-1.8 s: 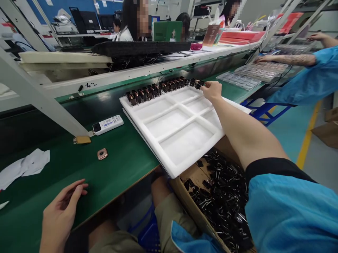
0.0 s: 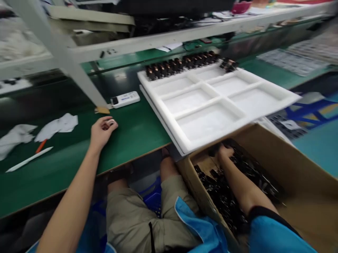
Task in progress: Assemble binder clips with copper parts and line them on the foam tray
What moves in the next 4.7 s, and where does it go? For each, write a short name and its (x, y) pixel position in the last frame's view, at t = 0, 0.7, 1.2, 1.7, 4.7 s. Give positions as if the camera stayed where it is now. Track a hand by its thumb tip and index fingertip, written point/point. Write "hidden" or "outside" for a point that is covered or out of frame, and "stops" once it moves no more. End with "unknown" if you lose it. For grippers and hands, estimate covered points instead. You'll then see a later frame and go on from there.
copper watch case: (110, 123) (102, 149) (102, 150) (99, 150) (105, 154)
black binder clip: hidden hidden hidden (222, 172) (95, 159)
left hand: (118, 124)/(112, 118) (105, 151)/(100, 148) (105, 151)/(101, 148) (100, 150)/(99, 145) (105, 156)/(108, 149)

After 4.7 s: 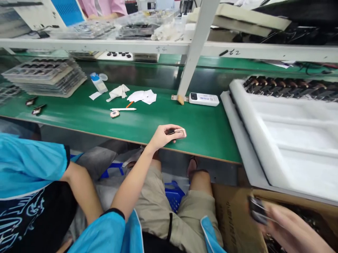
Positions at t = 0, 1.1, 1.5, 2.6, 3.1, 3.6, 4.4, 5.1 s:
copper watch case: (181, 133) (181, 134) (185, 134) outside outside outside hidden hidden
black binder clip: (171, 131) (172, 132) (180, 131) outside outside outside hidden hidden
black binder clip: (258, 209) (188, 136) (201, 138) outside outside outside hidden hidden
copper watch case: (115, 113) (115, 113) (115, 113) hidden hidden (143, 114) (190, 129) (188, 124)
black binder clip: hidden hidden hidden hidden hidden hidden outside (219, 127)
left hand: (184, 135)/(183, 130) (186, 136)/(185, 131) (178, 119)/(179, 119) unknown
right hand: (250, 197)/(250, 212) (198, 135)/(188, 134) (213, 141)/(207, 143) outside outside (237, 209)/(237, 208) outside/(330, 231) (232, 123)/(222, 122)

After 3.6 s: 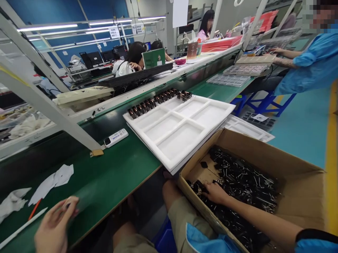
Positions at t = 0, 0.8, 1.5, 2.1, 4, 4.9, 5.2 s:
copper watch case: (69, 204) (126, 172) (120, 171) (124, 171) (121, 171) (121, 184) (123, 185)
black binder clip: hidden (211, 172) (125, 166) (122, 170) (114, 186) (103, 197) (105, 197)
left hand: (85, 196)/(80, 192) (124, 175)/(122, 169) (115, 175)/(113, 171) (119, 175)/(118, 171) (116, 176)/(114, 172) (111, 191)/(116, 182) (114, 192)/(118, 183)
right hand: (203, 193)/(203, 191) (214, 169)/(209, 169) (125, 161)/(127, 159) (124, 164)/(127, 162) unknown

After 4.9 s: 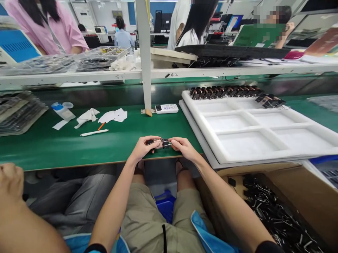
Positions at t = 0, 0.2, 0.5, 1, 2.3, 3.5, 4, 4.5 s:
copper watch case: (158, 143) (159, 145) (159, 145) (250, 97) hidden hidden hidden hidden
black binder clip: (151, 143) (151, 144) (151, 143) (240, 95) hidden hidden hidden hidden
black binder clip: (165, 143) (165, 145) (165, 144) (260, 101) hidden hidden hidden hidden
copper watch case: hidden hidden hidden hidden hidden (129, 136) (130, 135) (142, 134)
left hand: (160, 142)/(161, 139) (161, 144)/(162, 141) (161, 144)/(162, 141) (155, 133)/(155, 132) (156, 137)/(157, 137) (156, 139)/(158, 138) (132, 136)/(130, 134) (146, 134)/(142, 131)
right hand: (171, 141)/(167, 143) (170, 142)/(166, 144) (169, 141)/(164, 143) (268, 100)/(259, 106) unknown

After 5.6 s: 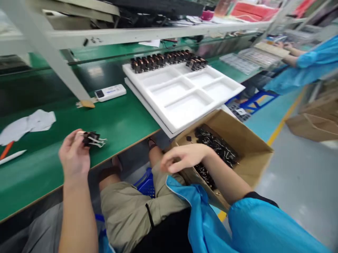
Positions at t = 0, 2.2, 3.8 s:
copper watch case: (81, 136) (82, 144) (144, 90)
black binder clip: (91, 139) (92, 151) (132, 93)
black binder clip: hidden (165, 175) (156, 92)
left hand: (86, 135)/(80, 130) (87, 139)/(90, 136) (91, 136)/(97, 133)
right hand: (166, 166)/(159, 164) (169, 170)/(159, 166) (164, 91)/(157, 91)

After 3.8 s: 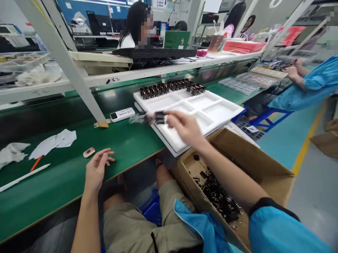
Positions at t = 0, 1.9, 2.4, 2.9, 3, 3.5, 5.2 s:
copper watch case: (89, 153) (91, 156) (109, 155) (111, 157) (112, 157) (114, 158) (106, 153)
black binder clip: hidden hidden hidden (126, 152) (123, 153) (122, 155) (106, 164)
left hand: (105, 152)/(109, 150) (96, 153)/(89, 152) (112, 155)/(109, 150) (113, 156)/(111, 151) (114, 156)/(112, 152) (117, 157)/(115, 153) (109, 154)/(105, 150)
right hand: (166, 117)/(161, 116) (214, 150)/(217, 155) unknown

